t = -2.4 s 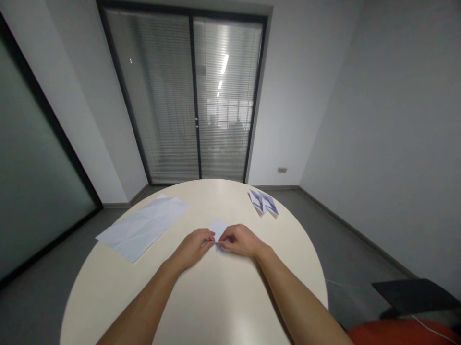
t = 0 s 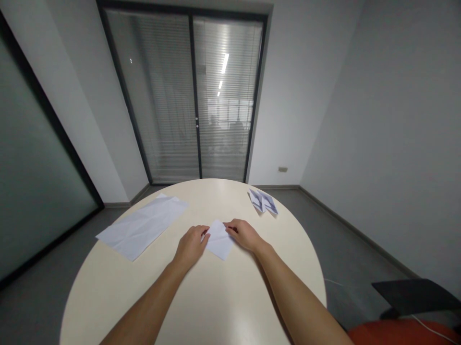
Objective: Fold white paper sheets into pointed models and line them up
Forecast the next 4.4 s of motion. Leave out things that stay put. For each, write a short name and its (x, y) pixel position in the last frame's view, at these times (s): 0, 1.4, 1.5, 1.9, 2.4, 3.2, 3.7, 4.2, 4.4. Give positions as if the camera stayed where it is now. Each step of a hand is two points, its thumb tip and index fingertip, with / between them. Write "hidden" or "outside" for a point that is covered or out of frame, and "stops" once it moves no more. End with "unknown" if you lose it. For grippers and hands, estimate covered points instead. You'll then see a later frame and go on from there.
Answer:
folded white paper boat: (219, 240) (220, 242) (220, 241) (220, 242) (220, 241) (220, 239) (220, 239) (218, 230) (218, 228)
left hand: (207, 234)/(210, 231) (210, 239)/(217, 237) (210, 241)/(219, 239) (208, 244)/(218, 241) (204, 243)/(212, 242) (207, 242)/(214, 241) (206, 243)/(212, 240) (205, 240)/(209, 237) (203, 234)/(205, 234)
right hand: (227, 229)/(221, 229) (227, 236)/(223, 235) (226, 239)/(221, 238) (231, 242)/(226, 241) (237, 234)/(235, 237) (232, 228)/(228, 225) (235, 232)/(227, 228) (232, 226)/(228, 227) (231, 224)/(230, 227)

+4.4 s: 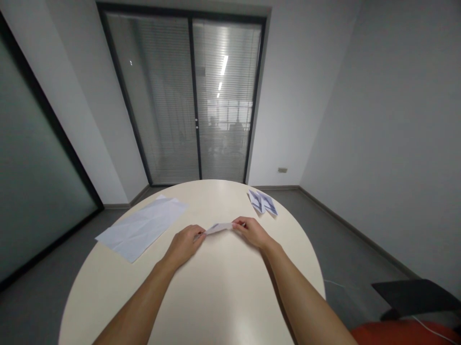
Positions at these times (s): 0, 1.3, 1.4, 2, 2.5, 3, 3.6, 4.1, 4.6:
folded white paper boat: (219, 228) (218, 239) stops
left hand: (204, 234)/(206, 235) (205, 235)/(208, 236) (205, 236)/(208, 236) (202, 240)/(211, 242) (211, 240)/(213, 242) (215, 244)/(215, 238) (214, 244)/(215, 237) (215, 248)/(217, 237) (212, 244)/(216, 229)
right hand: (233, 224)/(231, 227) (234, 232)/(231, 233) (234, 232)/(229, 233) (238, 235)/(228, 235) (220, 248)/(218, 235) (219, 249)/(218, 235) (222, 248)/(220, 234) (221, 251)/(219, 236) (223, 244)/(221, 235)

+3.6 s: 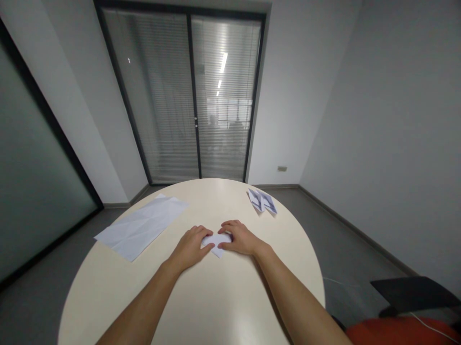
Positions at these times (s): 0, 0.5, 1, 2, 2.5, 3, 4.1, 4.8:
folded white paper boat: (216, 242) (216, 243) (216, 241) (213, 227) (214, 227) (214, 226) (213, 227) (219, 233)
left hand: (212, 244)/(213, 236) (213, 248)/(215, 237) (211, 243)/(214, 229) (211, 227)/(208, 219) (212, 227)/(208, 219) (214, 228)/(211, 219) (211, 227)/(211, 218) (209, 235)/(220, 228)
right hand: (219, 247)/(218, 234) (218, 251)/(217, 236) (221, 243)/(219, 235) (217, 236)/(218, 232) (216, 233)/(213, 223) (215, 233)/(213, 221) (218, 229)/(212, 220) (228, 229)/(217, 225)

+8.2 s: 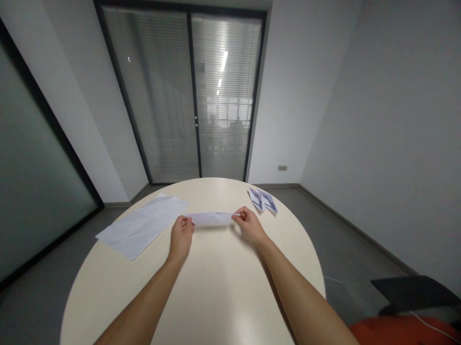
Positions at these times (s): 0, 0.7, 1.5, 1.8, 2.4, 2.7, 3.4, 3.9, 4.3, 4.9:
folded white paper boat: (213, 219) (217, 228) (216, 228) (214, 228) (220, 226) (223, 223) (227, 211) (243, 203) (245, 198) (250, 197)
left hand: (192, 216)/(192, 222) (216, 239)/(217, 224) (210, 237)/(206, 225) (205, 233)/(198, 222) (210, 232)/(210, 227) (215, 233)/(220, 232) (207, 231)/(210, 227) (205, 232)/(208, 228) (204, 233)/(207, 229) (185, 229)/(177, 223)
right hand: (232, 216)/(235, 216) (236, 226)/(232, 222) (223, 233)/(221, 223) (226, 231)/(224, 223) (237, 226)/(230, 214) (230, 222)/(227, 212) (232, 227)/(222, 223) (246, 213)/(238, 211) (250, 210)/(244, 205) (236, 220)/(234, 211)

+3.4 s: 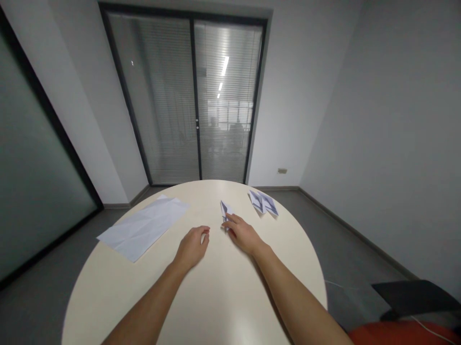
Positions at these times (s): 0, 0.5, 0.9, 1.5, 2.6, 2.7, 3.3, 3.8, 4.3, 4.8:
folded white paper boat: (226, 215) (242, 207) (244, 202) (249, 201) stops
creased white paper sheet: (143, 228) (143, 228) (143, 228) (147, 230) (214, 263) (214, 263) (216, 265) (211, 255) (212, 251) (213, 244)
left hand: (206, 234)/(210, 230) (205, 234)/(208, 231) (203, 236)/(206, 232) (185, 231)/(177, 226) (219, 249)/(216, 232) (220, 251)/(217, 233) (222, 252)/(221, 234) (208, 241)/(207, 229) (209, 240)/(209, 229) (203, 236)/(205, 226)
right hand: (232, 230)/(222, 226) (245, 216)/(238, 214) (249, 214)/(243, 209) (235, 223)/(233, 214) (217, 230)/(218, 222) (221, 228)/(224, 220) (225, 226)/(227, 216) (226, 229)/(232, 218) (221, 234)/(224, 221) (213, 244)/(215, 227)

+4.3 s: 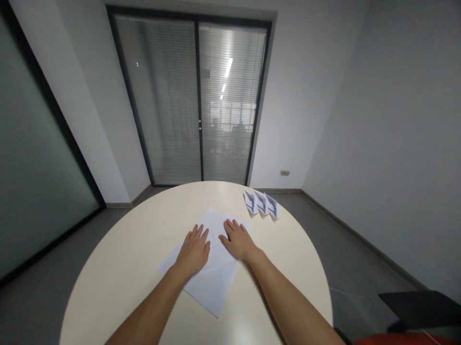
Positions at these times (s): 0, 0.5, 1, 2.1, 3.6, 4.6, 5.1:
creased white paper sheet: (210, 254) (211, 247) (215, 239) (214, 229) (218, 249) (218, 264) (215, 252)
right hand: (220, 237)/(223, 223) (211, 247)/(214, 230) (214, 244)/(216, 228) (223, 234)/(229, 221) (215, 249)/(212, 236) (216, 243)/(217, 227) (217, 247)/(216, 231)

